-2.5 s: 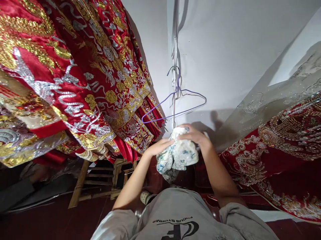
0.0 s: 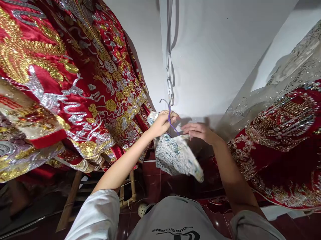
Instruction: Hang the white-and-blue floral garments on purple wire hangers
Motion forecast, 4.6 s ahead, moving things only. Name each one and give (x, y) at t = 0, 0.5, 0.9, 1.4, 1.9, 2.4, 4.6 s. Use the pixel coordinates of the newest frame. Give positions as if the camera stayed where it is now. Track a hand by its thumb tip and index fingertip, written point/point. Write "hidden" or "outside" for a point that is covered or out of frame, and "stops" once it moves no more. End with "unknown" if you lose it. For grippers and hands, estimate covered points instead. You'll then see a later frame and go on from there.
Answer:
white-and-blue floral garment: (175, 152) (162, 154) (176, 138) (170, 131) (166, 130) (169, 133) (179, 158)
purple wire hanger: (171, 123) (166, 114) (173, 99) (168, 107) stops
left hand: (177, 117)/(178, 121) (166, 108)/(168, 104) (148, 107)/(150, 104) (153, 123)/(150, 125) (161, 143)/(160, 138) (172, 151)/(171, 153) (181, 136)/(181, 135)
right hand: (186, 133)/(181, 130) (179, 108)/(180, 111) (188, 93)/(192, 97) (190, 115)/(188, 107) (169, 137)/(169, 142) (169, 146)/(170, 153) (179, 136)/(173, 140)

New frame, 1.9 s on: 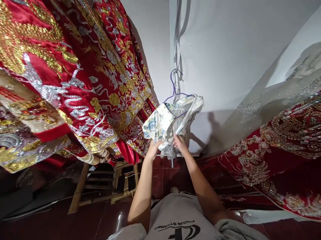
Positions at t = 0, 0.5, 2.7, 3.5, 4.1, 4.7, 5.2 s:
white-and-blue floral garment: (171, 127) (173, 131) (183, 157) (168, 147) (173, 137) (179, 135) (190, 139)
left hand: (165, 141)/(164, 135) (176, 149)/(175, 151) (187, 134)/(187, 134) (150, 146)/(143, 147) (148, 123)/(146, 123) (145, 108)/(151, 104) (171, 96)/(171, 98)
right hand: (173, 134)/(174, 139) (173, 144)/(174, 150) (185, 135)/(178, 138) (177, 117)/(178, 118) (190, 121)/(191, 124) (206, 116)/(209, 112) unknown

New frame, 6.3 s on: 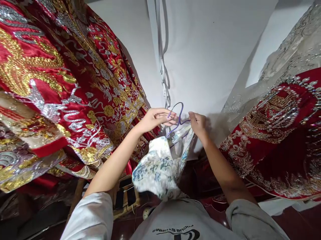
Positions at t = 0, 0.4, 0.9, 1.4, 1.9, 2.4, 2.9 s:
white-and-blue floral garment: (161, 167) (177, 138) (166, 133) (164, 134) (170, 134) (171, 133) (165, 129)
purple wire hanger: (177, 126) (180, 103) (169, 110) stops
left hand: (172, 120)/(175, 118) (141, 110)/(143, 107) (155, 135)/(153, 135) (159, 145)/(157, 141) (168, 147)/(166, 145) (172, 147)/(172, 148) (167, 137)/(167, 133)
right hand: (189, 112)/(190, 123) (191, 92)/(197, 101) (179, 110)/(180, 108) (168, 140)/(170, 147) (169, 147)/(170, 151) (173, 134)/(175, 140) (168, 114)/(168, 119)

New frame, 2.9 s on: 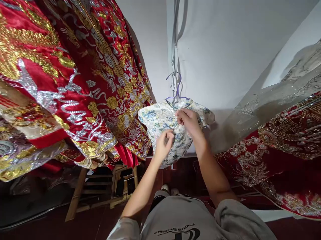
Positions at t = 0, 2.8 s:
white-and-blue floral garment: (172, 128) (171, 136)
left hand: (172, 137)/(173, 132) (144, 130)/(139, 131)
right hand: (177, 112)/(176, 118) (185, 125)/(185, 127)

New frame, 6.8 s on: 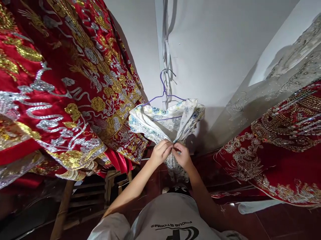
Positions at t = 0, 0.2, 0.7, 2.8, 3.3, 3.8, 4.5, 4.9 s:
white-and-blue floral garment: (169, 132) (168, 132) (163, 132) (168, 130) (177, 134) (164, 148) (164, 161) (168, 153)
left hand: (170, 146)/(173, 146) (166, 127)/(167, 128) (162, 112)/(163, 112) (133, 103)/(134, 109) (136, 111)/(137, 114) unknown
right hand: (170, 149)/(173, 151) (168, 150)/(173, 155) (170, 132)/(169, 124) (199, 127)/(202, 129) unknown

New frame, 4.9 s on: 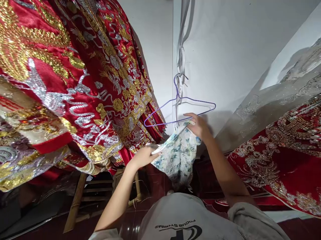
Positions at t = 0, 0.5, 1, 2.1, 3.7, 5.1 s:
white-and-blue floral garment: (178, 153) (170, 141) (180, 134) (180, 139) (177, 139) (188, 135)
left hand: (160, 156)/(153, 159) (149, 129)/(149, 132) (152, 113)/(156, 109) (151, 110)/(154, 109) (162, 143)/(158, 137) (177, 154)/(178, 156)
right hand: (187, 126)/(184, 118) (197, 126)/(194, 126) (209, 121)/(211, 109) (224, 112)/(218, 114) unknown

